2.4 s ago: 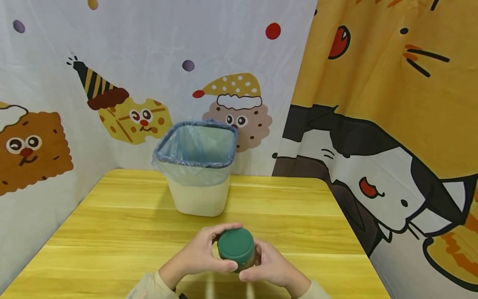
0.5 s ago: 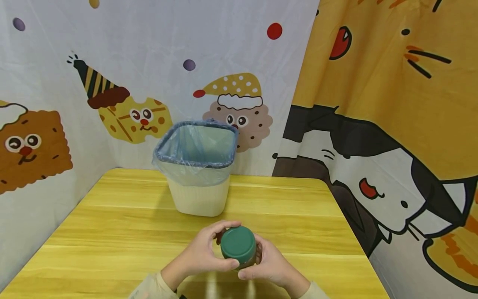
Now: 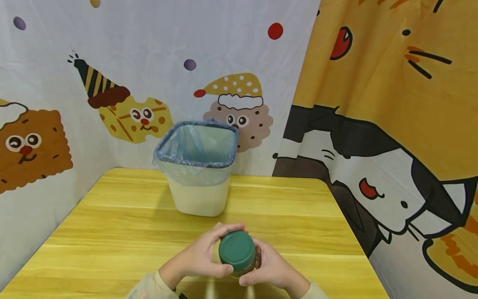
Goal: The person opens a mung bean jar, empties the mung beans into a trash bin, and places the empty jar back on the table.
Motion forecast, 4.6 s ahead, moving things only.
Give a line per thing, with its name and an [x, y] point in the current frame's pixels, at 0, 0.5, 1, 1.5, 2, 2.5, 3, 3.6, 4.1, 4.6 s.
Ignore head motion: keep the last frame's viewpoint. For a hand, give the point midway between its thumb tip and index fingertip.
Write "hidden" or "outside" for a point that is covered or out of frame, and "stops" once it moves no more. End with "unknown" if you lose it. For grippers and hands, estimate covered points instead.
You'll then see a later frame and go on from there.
green jar lid: [237, 249] [232, 239] [229, 236] [228, 236] [226, 234] [223, 235] [219, 235] [214, 234] [210, 234] [205, 233]
clear glass jar: [243, 263] [242, 258] [242, 255] [244, 253] [245, 250] [247, 249] [247, 249] [247, 249] [247, 249] hidden
left hand: [240, 247] [236, 238] [233, 235] [231, 234] [230, 234] [227, 234] [224, 234] [220, 232] [215, 233] [211, 231]
right hand: [237, 260] [237, 253] [238, 253] [239, 252] stops

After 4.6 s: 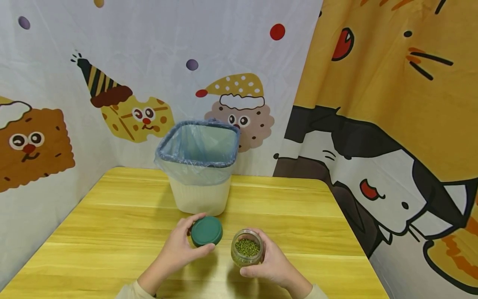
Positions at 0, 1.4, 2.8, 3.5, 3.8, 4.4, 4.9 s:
green jar lid: [206, 232] [171, 231] [165, 229] [165, 229] [165, 229] hidden hidden
clear glass jar: hidden [250, 248] [252, 247] [272, 221] [284, 181] [270, 124] [246, 118]
green mung beans: hidden [250, 247] [252, 246] [272, 221] [284, 183] [273, 128] [250, 123]
left hand: [212, 231] [174, 231] [164, 196] [192, 165] [196, 163] [202, 164] [207, 170]

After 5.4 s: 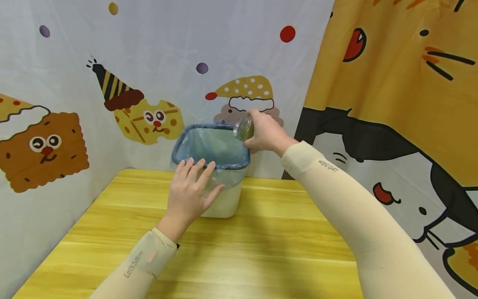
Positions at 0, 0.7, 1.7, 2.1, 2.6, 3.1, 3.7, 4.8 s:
clear glass jar: [245, 127] [242, 122] [244, 117] stops
right hand: [246, 127] [242, 121] [245, 115] [246, 116] unknown

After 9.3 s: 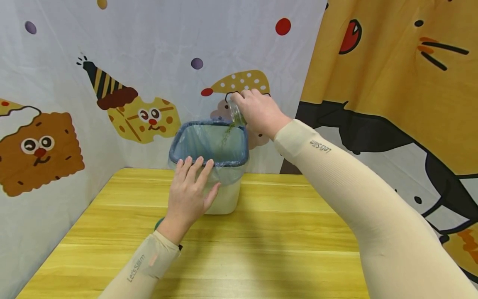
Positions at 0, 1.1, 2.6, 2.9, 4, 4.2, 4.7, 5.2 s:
clear glass jar: [238, 111] [236, 112] [233, 112] [232, 112] [217, 132] [217, 133] [228, 122] [263, 102]
green mung beans: [235, 125] [230, 127] [228, 133] hidden hidden hidden hidden hidden
right hand: [240, 112] [238, 107] [234, 106] [232, 106] [213, 136] [213, 135] [228, 117] [262, 103]

